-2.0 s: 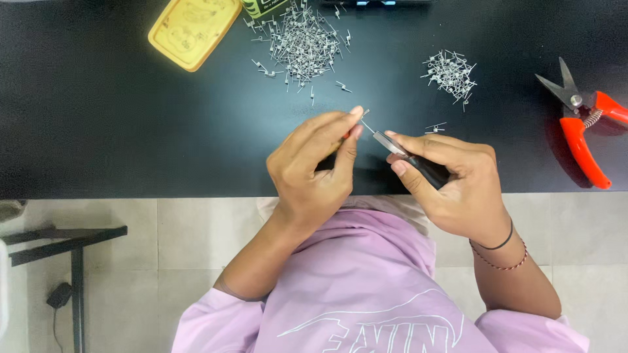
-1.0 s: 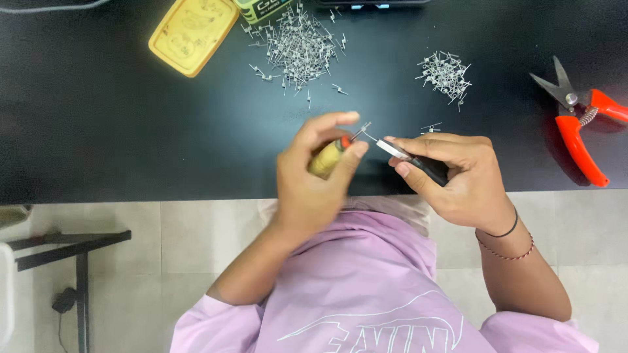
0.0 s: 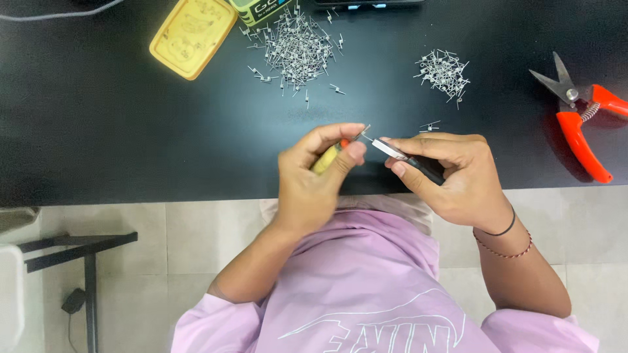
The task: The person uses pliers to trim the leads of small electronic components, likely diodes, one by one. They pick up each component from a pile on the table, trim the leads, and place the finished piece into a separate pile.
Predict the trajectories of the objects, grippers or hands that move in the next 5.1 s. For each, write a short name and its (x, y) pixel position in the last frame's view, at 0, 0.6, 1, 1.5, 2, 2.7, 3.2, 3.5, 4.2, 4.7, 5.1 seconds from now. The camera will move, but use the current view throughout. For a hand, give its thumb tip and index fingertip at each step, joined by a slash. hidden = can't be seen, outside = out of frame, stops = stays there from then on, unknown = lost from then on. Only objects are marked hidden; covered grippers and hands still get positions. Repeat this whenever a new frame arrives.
black-handled pliers: (410, 161) (412, 163) (413, 160) (426, 158) (424, 154) (422, 152) (417, 144) (418, 144) (459, 135) (465, 146) (454, 157)
yellow-handled tool with orange collar: (329, 157) (340, 175) (329, 161) (339, 162) (348, 163) (348, 163) (336, 152) (330, 146) (312, 129) (364, 171) (364, 165)
small coiled wire component: (430, 129) (430, 129) (430, 129) (430, 129) (430, 129) (430, 129) (430, 129) (430, 129) (430, 129) (423, 136) (407, 141)
left hand: (361, 147)/(360, 130) (351, 146)/(366, 139) (358, 141)/(366, 134) (356, 133)/(363, 128) (351, 129)/(356, 124) (355, 130)/(352, 117) (360, 134)/(360, 126) (362, 134)/(364, 127) (336, 113)/(310, 68) (397, 161)/(408, 139) (402, 157)/(402, 132)
right hand: (393, 163)/(383, 141) (392, 163)/(382, 143) (394, 163)/(386, 142) (409, 163)/(401, 136) (397, 145)/(406, 128) (400, 138)/(408, 127) (405, 135)/(405, 121) (403, 135)/(407, 123) (441, 134)/(458, 147) (429, 130)/(432, 135) (409, 145)/(418, 143)

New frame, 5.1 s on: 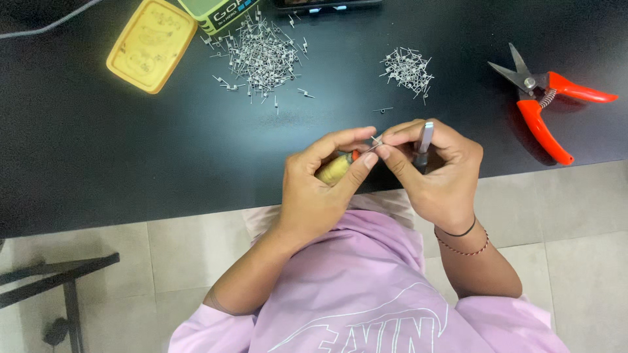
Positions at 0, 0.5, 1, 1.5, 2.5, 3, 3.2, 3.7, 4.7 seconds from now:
black-handled pliers: (422, 154) (399, 156) (395, 157) (393, 160) (405, 156) (404, 155) (403, 155) (400, 156) (398, 159)
yellow-handled tool with orange collar: (336, 169) (312, 159) (312, 160) (314, 159) (302, 161) (302, 157) (306, 157) (304, 159) (309, 157)
small coiled wire component: (376, 141) (347, 134) (351, 133) (350, 134) (336, 134) (337, 127) (340, 127) stops
left hand: (372, 158)/(370, 133) (341, 139)/(347, 131) (343, 140)/(349, 132) (344, 138)/(341, 146) (329, 140)/(313, 131) (330, 134)/(335, 124) (339, 140)/(338, 128) (337, 139)/(337, 134) (343, 144)/(342, 127)
right hand: (378, 145)/(387, 143) (390, 163)/(379, 130) (376, 159)/(373, 135) (377, 163)/(373, 137) (387, 160)/(385, 134) (386, 160)/(385, 134) (385, 160)/(383, 136) (382, 160)/(381, 137) (381, 162)/(383, 149)

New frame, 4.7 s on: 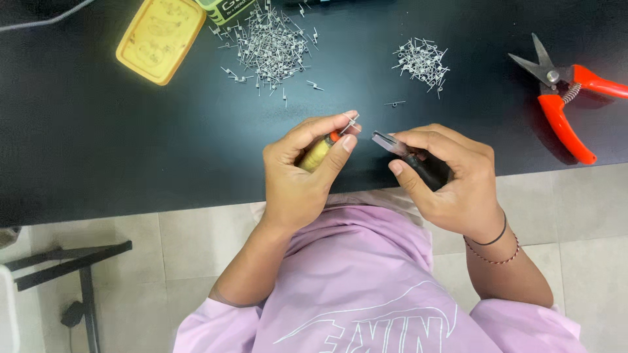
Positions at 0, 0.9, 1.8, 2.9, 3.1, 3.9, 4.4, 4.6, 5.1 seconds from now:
black-handled pliers: (409, 156) (399, 155) (402, 153) (408, 155) (408, 155) (407, 157) (422, 154) (414, 153) (417, 148)
yellow-handled tool with orange collar: (317, 153) (319, 152) (331, 139) (330, 153) (330, 156) (325, 155) (326, 152) (321, 148) (307, 138)
small coiled wire component: (351, 122) (355, 124) (354, 117) (364, 124) (364, 125) (361, 128) (361, 128) (359, 126) (357, 122)
left hand: (351, 139)/(351, 122) (355, 137)/(357, 124) (347, 125)/(350, 113) (357, 133)/(359, 127) (358, 140)/(358, 122) (353, 132)/(359, 128) (351, 134)/(358, 127) (351, 130)/(356, 128) (346, 129)/(354, 121)
right hand: (391, 159)/(393, 145) (385, 156)/(385, 147) (388, 158)/(391, 146) (391, 157)/(391, 152) (391, 157)/(390, 151) (390, 159)/(390, 151) (406, 157)/(403, 138) (396, 144)/(400, 128) (402, 139)/(405, 125)

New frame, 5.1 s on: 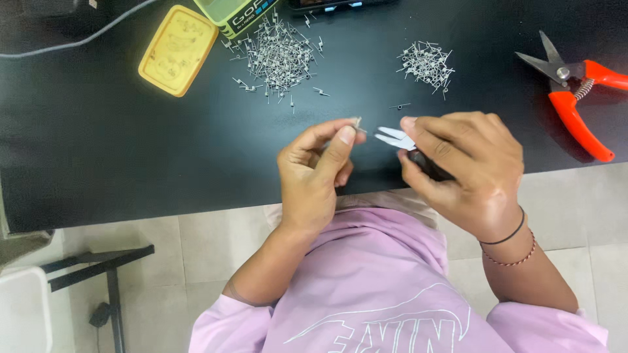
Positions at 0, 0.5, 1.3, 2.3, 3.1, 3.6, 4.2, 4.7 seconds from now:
black-handled pliers: (417, 149) (436, 120) (445, 133) (400, 154) (409, 160) (399, 154) stops
yellow-handled tool with orange collar: (310, 142) (298, 133) (348, 170) (316, 156) (313, 158) (311, 155) (313, 152) (320, 143)
small coiled wire component: (399, 106) (399, 106) (396, 133) (355, 130) (355, 137) (342, 120) (352, 120) (350, 114)
left hand: (346, 132)/(355, 124) (321, 113)/(293, 70) (379, 156)/(385, 133) (345, 138)/(350, 129) (344, 140)/(346, 131) (344, 142)/(342, 118) (350, 133)/(350, 118) (339, 124)/(337, 114)
right hand: (403, 141)/(404, 127) (419, 112)/(417, 110) (393, 135)/(403, 134) (380, 158)/(378, 131) (390, 167)/(386, 136) (379, 157)/(378, 133) stops

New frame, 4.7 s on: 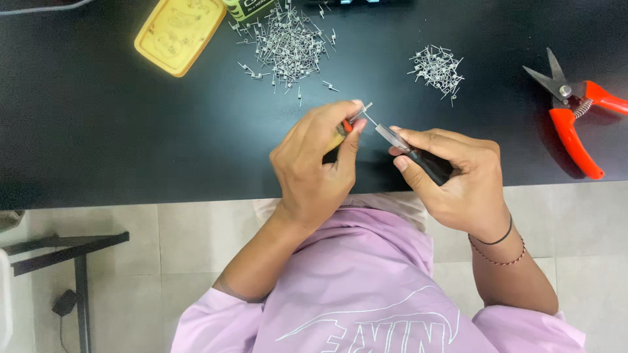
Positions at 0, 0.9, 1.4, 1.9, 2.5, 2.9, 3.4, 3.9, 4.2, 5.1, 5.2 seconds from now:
black-handled pliers: (411, 152) (416, 154) (417, 153) (418, 155) (425, 153) (446, 131) (478, 101) (497, 130) (467, 151) (410, 158) (409, 159)
yellow-handled tool with orange collar: (336, 138) (333, 147) (334, 149) (336, 152) (329, 145) (295, 117) (318, 134) (369, 169) (364, 167) (326, 155) (324, 153)
small coiled wire component: (365, 111) (374, 120) (379, 121) (378, 125) (373, 118) hidden hidden hidden hidden hidden hidden
small coiled wire component: hidden hidden hidden hidden hidden hidden hidden (438, 128) (417, 139) (367, 129) (366, 130)
left hand: (358, 120)/(357, 109) (367, 135)/(369, 118) (370, 129)/(373, 124) (370, 141)/(372, 124) (365, 123)/(372, 118) (316, 98)/(300, 43) (344, 119)/(333, 83) (406, 159)/(420, 135) (405, 159)/(411, 134) (360, 138)/(363, 129) (359, 136)/(359, 142)
right hand: (396, 156)/(393, 133) (400, 159)/(396, 138) (401, 155)/(399, 134) (400, 157)/(397, 137) (409, 160)/(405, 132) (434, 135)/(437, 129) (451, 102)/(476, 104) (439, 130)/(451, 129) (410, 142)/(427, 142) (391, 161)/(391, 131) (390, 162)/(390, 133)

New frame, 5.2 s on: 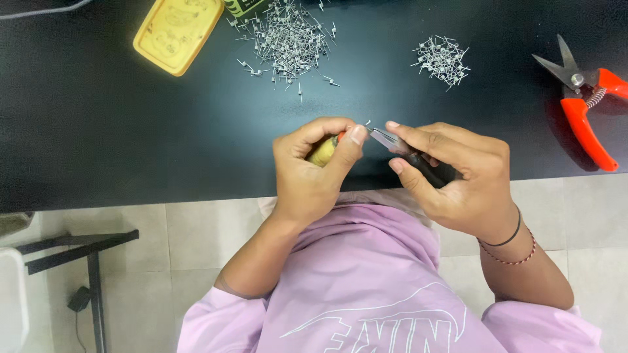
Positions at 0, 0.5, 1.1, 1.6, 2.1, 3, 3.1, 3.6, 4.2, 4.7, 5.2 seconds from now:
black-handled pliers: (411, 155) (415, 156) (410, 150) (408, 146) (412, 146) (413, 152) (417, 153) (410, 151) (429, 151) (433, 184) (420, 220)
yellow-handled tool with orange collar: (324, 150) (321, 150) (323, 154) (331, 146) (343, 136) (326, 151) (324, 151) (325, 151) (323, 153) (329, 178) (336, 209)
small coiled wire component: (367, 126) (361, 123) (362, 120) (364, 108) (369, 107) (367, 125) (366, 125) (364, 122) (359, 125) (359, 187) (362, 232)
left hand: (359, 132)/(360, 139) (353, 127)/(346, 108) (360, 139)/(361, 121) (355, 121)/(359, 104) (357, 120)/(363, 109) (358, 130)/(363, 125) (357, 130)/(362, 125) (356, 126)/(361, 122) (353, 132)/(354, 119) (359, 185)/(352, 167) (369, 230)/(361, 212)
right hand: (392, 158)/(392, 129) (396, 160)/(396, 129) (391, 153)/(391, 125) (393, 152)/(391, 125) (394, 149)/(394, 123) (395, 161)/(393, 131) (397, 165)/(396, 129) (406, 141)/(400, 129) (419, 158)/(410, 132) (411, 185)/(412, 161) (405, 224)/(399, 200)

